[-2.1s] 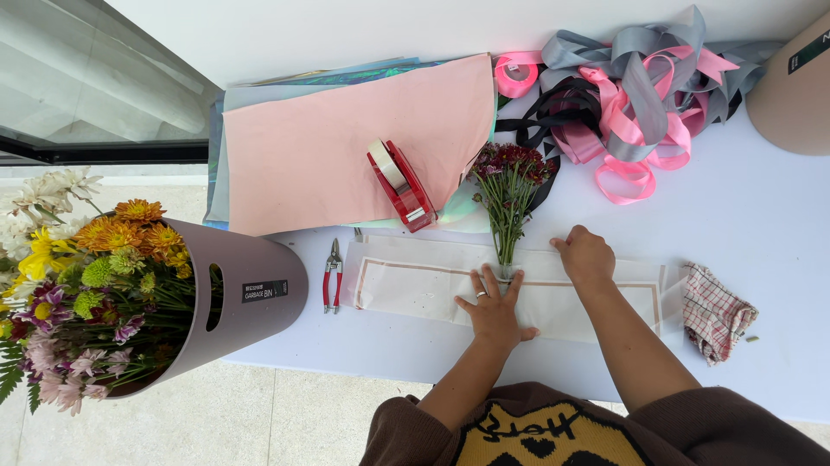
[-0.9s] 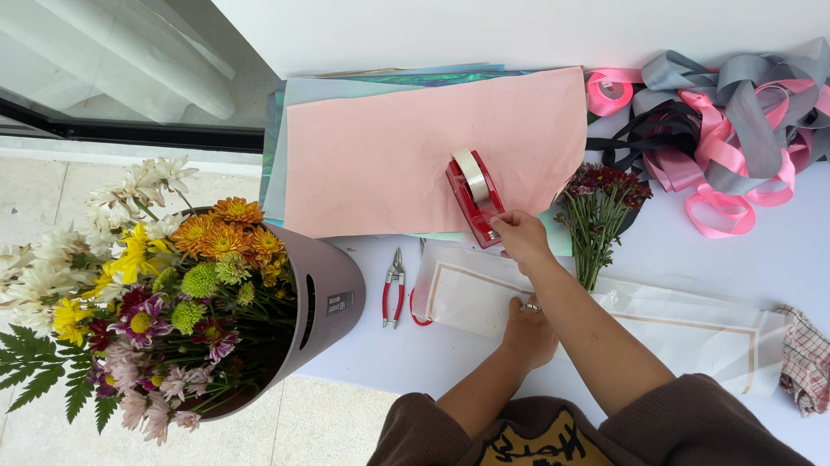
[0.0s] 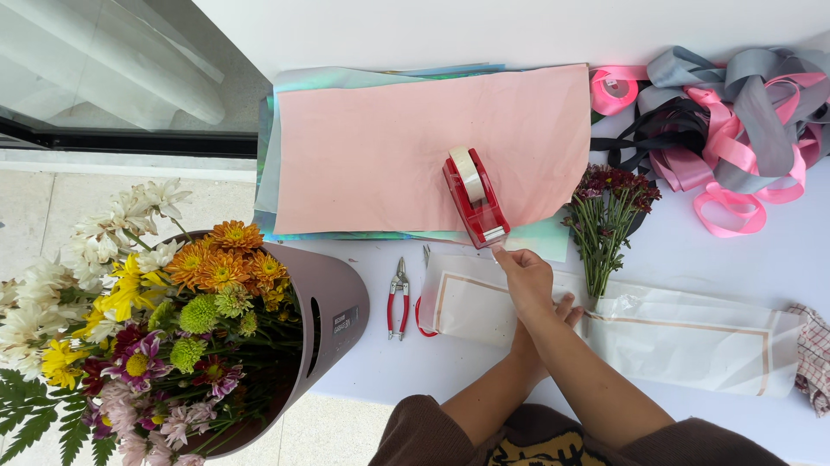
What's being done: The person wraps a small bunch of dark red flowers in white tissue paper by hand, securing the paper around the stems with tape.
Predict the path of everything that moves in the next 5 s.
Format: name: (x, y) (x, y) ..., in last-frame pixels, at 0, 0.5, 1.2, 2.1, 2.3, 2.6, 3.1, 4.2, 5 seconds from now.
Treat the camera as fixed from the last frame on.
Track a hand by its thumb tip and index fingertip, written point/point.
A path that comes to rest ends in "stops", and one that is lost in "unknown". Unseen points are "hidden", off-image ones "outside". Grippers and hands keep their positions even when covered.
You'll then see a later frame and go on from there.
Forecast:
white wrapping paper with gold border: (599, 326) (605, 327) (608, 328) (603, 325) (603, 326) (600, 324) (604, 326) (619, 332) (646, 303)
small piece of clear tape: (497, 246) (514, 249) (574, 300) hidden hidden hidden hidden hidden hidden
left hand: (563, 333)/(573, 311) (561, 340)/(562, 330) (573, 343)/(563, 304) (571, 342)/(558, 304) (573, 343)/(558, 302) (575, 344)/(559, 303) (586, 359)/(599, 335) (575, 359)/(570, 362) (629, 368)/(640, 341)
right hand: (499, 249)/(500, 260) (519, 251)/(525, 257) (572, 298)/(574, 306) (576, 287)/(583, 297) (580, 288)/(597, 303) (594, 329)/(610, 346) (618, 356)/(615, 338) (627, 368)/(612, 343) (635, 369)/(627, 356)

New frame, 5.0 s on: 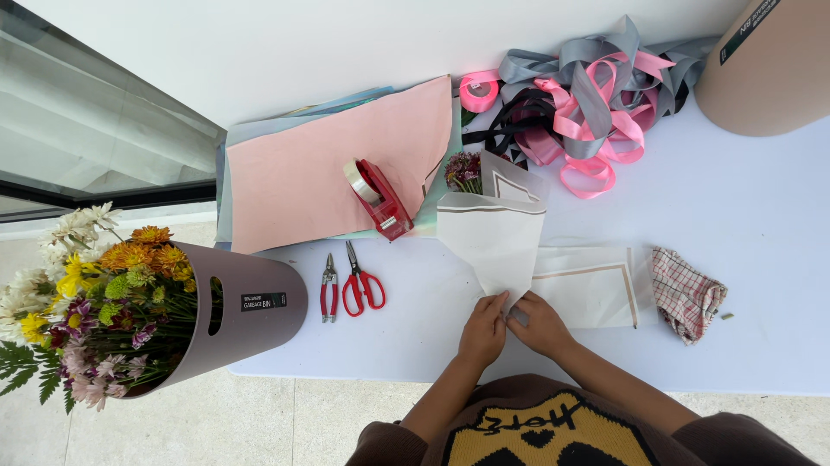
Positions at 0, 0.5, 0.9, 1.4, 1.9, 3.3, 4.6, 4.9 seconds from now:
white wrapping paper with gold border: (508, 259) (534, 249) (536, 251) (538, 253) (544, 248) (506, 247) (503, 234) (506, 230)
left hand: (498, 315)/(506, 291) (505, 319)/(516, 293) (507, 321)/(524, 288) (506, 324)/(512, 261) (505, 267)/(509, 257) (505, 302)/(506, 283) (479, 271)/(481, 275) (476, 265)/(475, 265)
right hand: (504, 315)/(502, 307) (516, 282)/(527, 284) (541, 274)/(537, 285) (521, 305)/(519, 288) (523, 300)/(521, 281) (506, 317)/(507, 307) (515, 226)/(527, 231) (535, 214)/(536, 228)

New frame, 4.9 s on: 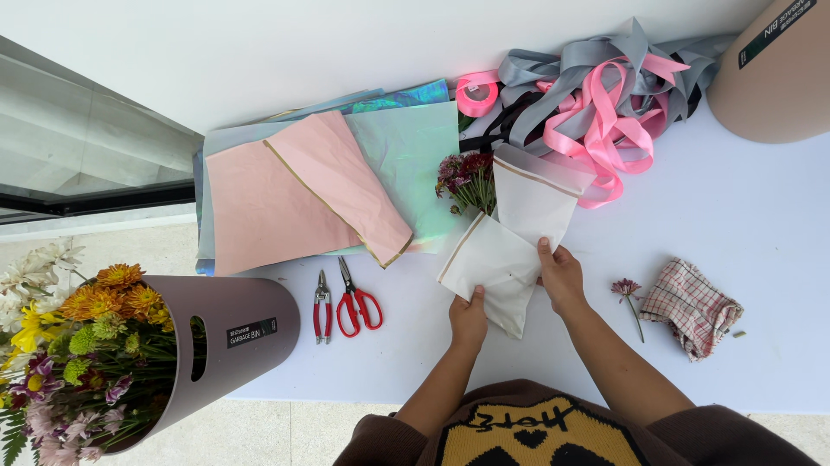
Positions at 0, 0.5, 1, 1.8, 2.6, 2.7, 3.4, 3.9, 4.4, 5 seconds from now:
bunch of dark red and purple flowers: (471, 185) (471, 184) (464, 184) (467, 117) (434, 162) (439, 159) (478, 103) (518, 143) (509, 152) (482, 130)
white wrapping paper with gold border: (510, 249) (511, 244) (504, 249) (532, 227) (536, 298) (546, 299) (539, 240) (525, 257) (517, 272) (501, 257)
left hand: (478, 286)/(477, 284) (474, 276)/(475, 277) (472, 278)/(477, 276) (437, 273)/(462, 259) (518, 351)/(527, 318) (530, 351)/(531, 318) (526, 298)/(507, 292) (513, 296)/(476, 284) (467, 312)/(441, 260) (510, 294)/(500, 302)
right hand: (541, 234)/(540, 246) (507, 277)/(512, 279) (524, 321)/(509, 307) (506, 311)/(496, 300) (514, 310)/(521, 331) (522, 301)/(514, 325) (519, 301)/(502, 306) (515, 308)/(497, 307) (529, 300)/(517, 312) (517, 310)/(501, 304)

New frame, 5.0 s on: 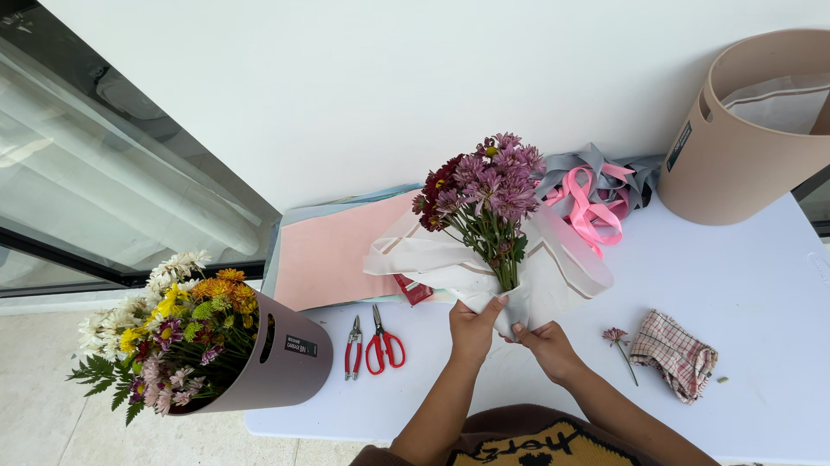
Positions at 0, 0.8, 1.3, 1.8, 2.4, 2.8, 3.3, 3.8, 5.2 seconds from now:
bunch of dark red and purple flowers: (486, 198) (487, 193) (489, 185) (512, 206) (500, 237) (495, 222) (458, 188) (443, 176) (478, 158)
white wrapping paper with gold border: (499, 278) (500, 277) (502, 268) (519, 283) (508, 301) (484, 287) (453, 272) (456, 258) (506, 239)
left hand: (504, 297)/(498, 304) (494, 306)/(490, 303) (505, 312)/(497, 291) (444, 289)/(416, 275) (435, 320)/(434, 319) (395, 307)/(385, 313) (430, 284)/(438, 288) (442, 275)/(445, 275) (482, 295)/(463, 277)
right hand: (514, 325)/(503, 326) (508, 312)/(511, 296) (506, 306)/(509, 291) (549, 315)/(549, 300) (530, 316)/(526, 296) (509, 306)/(506, 285) (457, 294)/(461, 280) (463, 305)/(473, 297) (490, 298)/(487, 289)

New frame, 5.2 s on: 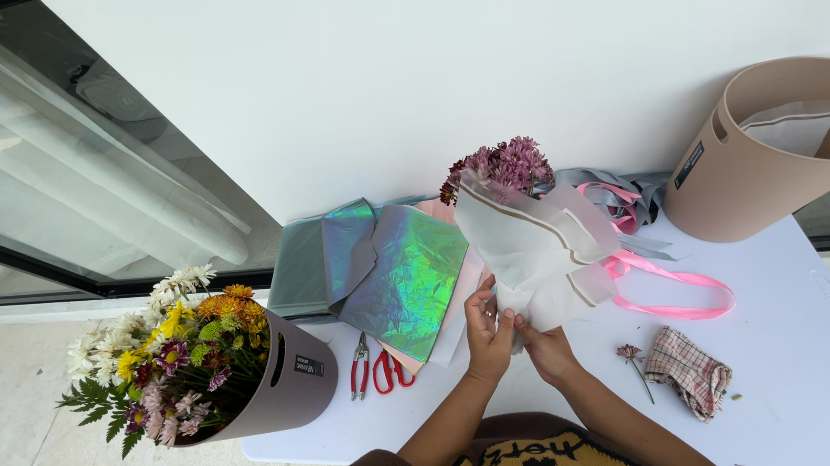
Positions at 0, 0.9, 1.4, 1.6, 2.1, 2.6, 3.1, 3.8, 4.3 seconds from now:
bunch of dark red and purple flowers: (503, 171) (463, 232) (461, 253) (468, 245) (427, 254) (453, 216) (469, 282) (400, 257) (427, 223)
white wrapping paper with gold border: (532, 254) (535, 287) (540, 292) (539, 288) (513, 298) (512, 269) (523, 351) (460, 315) (455, 289)
left hand: (510, 311)/(490, 293) (519, 305)/(505, 271) (523, 322)/(507, 324) (519, 319)/(501, 327) (513, 273)/(503, 275) (524, 310)/(505, 288) (509, 304)/(511, 301) (457, 308)/(470, 299) (480, 295)/(513, 280)
right hand: (514, 313)/(508, 304) (533, 313)/(538, 290) (538, 313)/(539, 297) (543, 314)/(541, 305) (522, 332)/(520, 331) (522, 313)/(517, 300) (524, 320)/(521, 300) (509, 334)/(500, 318) (507, 334)/(496, 315)

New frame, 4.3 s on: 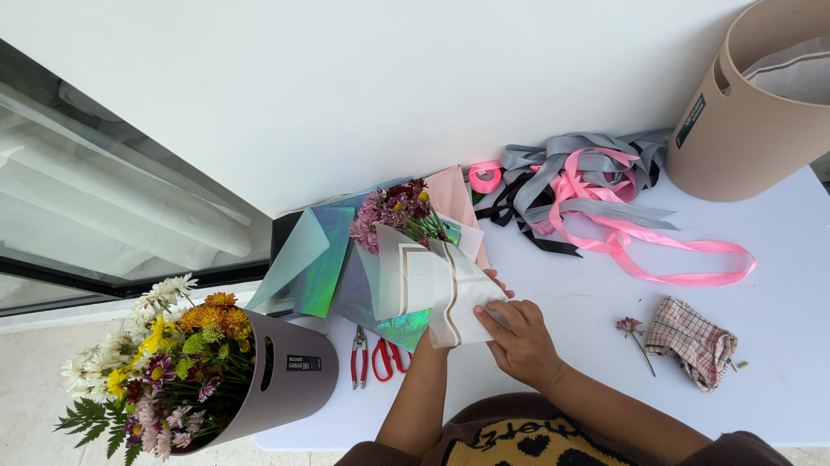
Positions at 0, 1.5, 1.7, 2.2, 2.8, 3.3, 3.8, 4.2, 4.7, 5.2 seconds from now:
bunch of dark red and purple flowers: (399, 217) (469, 148) (458, 149) (475, 160) (458, 231) (476, 238) (490, 264) (501, 253) (499, 274) (503, 272)
white wrapping paper with gold border: (434, 285) (487, 228) (481, 225) (484, 235) (479, 306) (487, 317) (498, 328) (508, 318) (509, 336) (507, 334)
left hand: (459, 291)/(495, 270) (502, 284)/(483, 279) (477, 273)/(486, 284) (477, 277)/(473, 275) (493, 318)/(498, 288) (485, 303)/(478, 264) (419, 256)/(462, 237) (478, 308)/(484, 306) (510, 352)/(499, 337) (506, 350)/(496, 347)
right hand: (491, 328)/(477, 311) (513, 288)/(505, 301) (520, 294)/(500, 305) (503, 298)/(523, 284) (499, 326)/(488, 301) (494, 332)/(489, 311) (506, 341)/(500, 321) (511, 341)/(510, 330) (516, 351)/(527, 353) (521, 354)/(524, 353)

